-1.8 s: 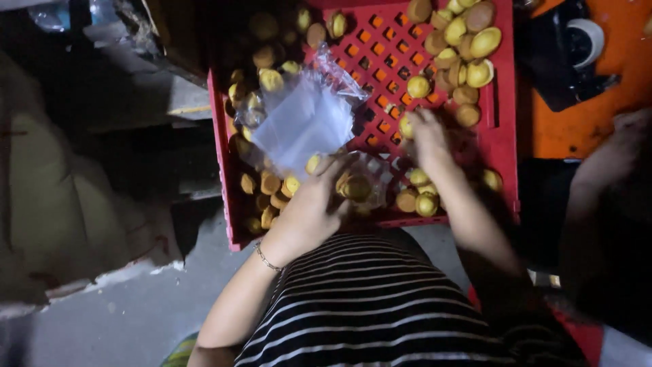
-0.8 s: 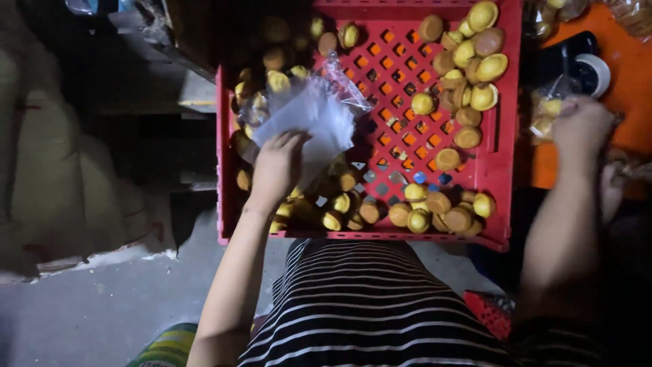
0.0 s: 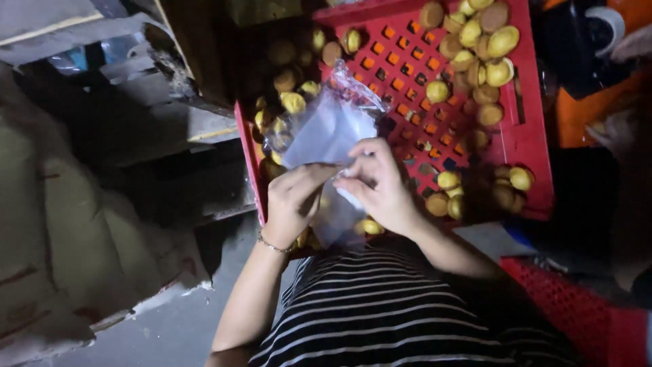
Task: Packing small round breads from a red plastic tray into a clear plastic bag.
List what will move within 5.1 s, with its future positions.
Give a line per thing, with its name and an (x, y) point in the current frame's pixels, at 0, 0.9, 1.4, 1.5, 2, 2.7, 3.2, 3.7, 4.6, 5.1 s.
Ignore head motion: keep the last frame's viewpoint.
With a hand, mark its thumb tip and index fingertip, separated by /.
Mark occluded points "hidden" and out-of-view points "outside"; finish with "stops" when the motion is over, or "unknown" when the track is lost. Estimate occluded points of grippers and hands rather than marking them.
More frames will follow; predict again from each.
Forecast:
clear plastic bag: (338, 209) (376, 219) (387, 236) (378, 242) (337, 226) (326, 175) (339, 186) (385, 214) (436, 193) (435, 164)
stack of small round breads: hidden (478, 21) (434, 13) (430, 7) (306, 37) (361, 180) (380, 139) (384, 176) (428, 161) hidden
handful of small round breads: hidden hidden hidden hidden hidden hidden hidden hidden (481, 82) (438, 142)
left hand: (325, 178)/(344, 172) (324, 217)/(336, 202) (343, 236)/(353, 226) (334, 241)/(347, 234) (310, 207)/(320, 185) (345, 134)/(346, 135) (344, 176)/(355, 146) (393, 185)/(391, 151) (435, 169)/(435, 131) (446, 151)/(444, 135)
right hand: (337, 182)/(351, 155) (494, 31)/(479, 25) (420, 31)/outside (423, 26)/outside (330, 59)/(291, 26) (367, 198)/(349, 155) (371, 163)/(387, 108) (403, 169)/(393, 146) (485, 98)/(499, 74) (439, 155)/(450, 126)

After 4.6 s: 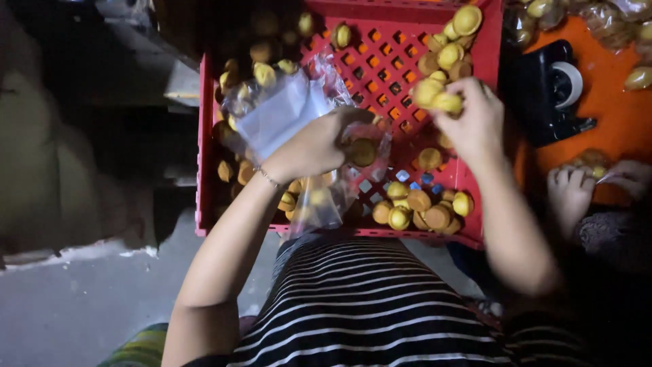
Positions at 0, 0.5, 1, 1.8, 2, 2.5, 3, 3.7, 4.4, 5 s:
clear plastic bag: (346, 173) (361, 152) (528, 107) (486, 83) (486, 83) (486, 83) (486, 83) (486, 83) hidden hidden
clear plastic bag: hidden hidden (281, 128) (220, 163) (208, 168) (212, 171) (226, 160) (221, 174) (226, 164) (269, 147)
handful of small round breads: (436, 97) (380, 140) hidden hidden hidden hidden hidden hidden hidden hidden
stack of small round breads: hidden hidden hidden (304, 65) (335, 38) (310, 21) (278, 19) (290, 39) (262, 21) (257, 87)
left hand: (364, 160)/(375, 125) (384, 149)/(386, 134) (289, 150)/(300, 151) (193, 154)/(197, 155) (174, 172)/(187, 162) (181, 170)/(194, 157) (182, 154)/(205, 147) (184, 170)/(204, 162) (184, 165)/(211, 151) (255, 142)/(265, 129)
right hand: (438, 113)/(452, 92) (378, 154)/(393, 127) (543, 108)/(542, 104) (302, 76)/(299, 50) (324, 46)/(337, 29) (302, 19)/(322, 0) (276, 37)/outside (291, 72)/(284, 27) (267, 39)/outside (251, 121)/(257, 55)

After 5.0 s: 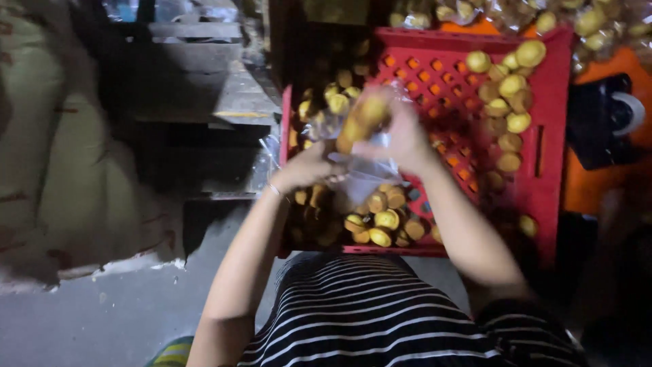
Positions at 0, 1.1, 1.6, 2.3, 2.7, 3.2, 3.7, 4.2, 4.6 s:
clear plastic bag: (359, 173) (466, 168) hidden hidden hidden hidden hidden hidden hidden
clear plastic bag: hidden hidden hidden (364, 140) (362, 191) (343, 249) (321, 240) (355, 208) (412, 218)
stack of small round breads: (362, 120) (475, 167) (473, 158) (461, 160) (489, 170) (462, 175) (386, 209) (394, 215) (402, 222)
left hand: (349, 169)/(352, 156) (454, 132)/(437, 123) (372, 151)/(356, 89) (369, 148)/(355, 141) (349, 185)/(366, 170) (314, 220)/(340, 219) (311, 205)/(319, 204) (358, 232)/(372, 201) (386, 237)/(407, 207)
right hand: (351, 151)/(366, 92) (471, 199)/(476, 152) (459, 173)/(487, 146) (452, 176)/(471, 153) (482, 185)/(500, 157) (458, 193)/(468, 162) (370, 225)/(387, 192) (358, 203)/(367, 185) (428, 215)/(442, 201)

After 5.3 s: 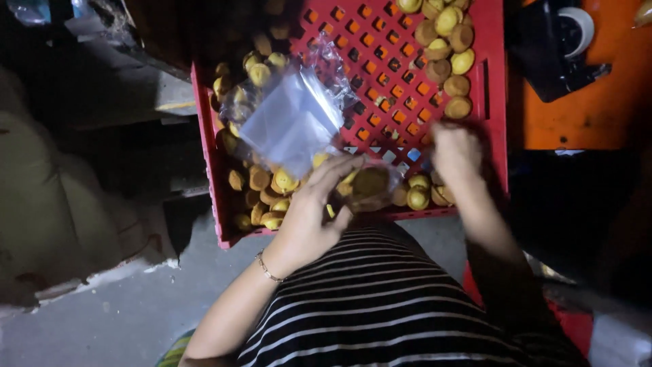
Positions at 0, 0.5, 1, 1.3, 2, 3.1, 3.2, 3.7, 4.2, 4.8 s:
clear plastic bag: (367, 186) (388, 183) (557, 74) (531, 73) stops
clear plastic bag: hidden hidden (289, 122) (294, 120) (314, 191) (304, 180) (301, 182) (301, 180) (324, 185) (338, 182)
stack of small round breads: hidden hidden hidden hidden hidden (451, 102) (451, 103) (378, 166) (398, 136) hidden
left hand: (344, 207)/(364, 158) (365, 181)/(385, 156) (317, 160)/(315, 146) (271, 73)/(278, 50) (301, 163)/(317, 163) (265, 177)/(279, 171) (258, 182)/(270, 177) (255, 196)/(281, 181) (310, 196)/(321, 168) (334, 210)/(344, 184)
right hand: (439, 149)/(434, 137) (379, 170)/(390, 157) (583, 43)/(580, 47) (412, 53)/(392, 54) (336, 173)/(331, 156) (443, 120)/(456, 95) (443, 120)/(459, 94) (376, 179)/(370, 155) (386, 158)/(417, 112) (332, 203)/(343, 197)

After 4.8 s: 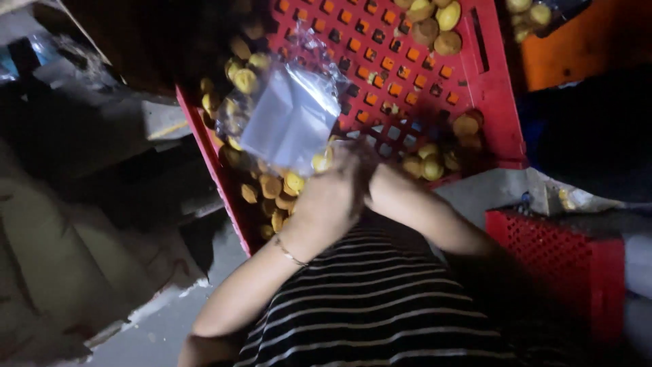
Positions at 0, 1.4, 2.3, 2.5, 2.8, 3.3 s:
clear plastic bag: (351, 168) (403, 157) (530, 26) stops
clear plastic bag: hidden hidden (345, 246) (353, 234) (276, 146) (270, 158)
left hand: (359, 199)/(363, 170) (412, 147)/(413, 131) (353, 176)/(338, 181) (373, 166)/(354, 166) (237, 138)/(247, 129) (237, 158)/(249, 150)
right hand: (351, 190)/(360, 182) (424, 137)/(415, 125) (421, 116)/(421, 120) (379, 223)/(369, 217) (343, 193)/(323, 171) (415, 152)/(411, 142)

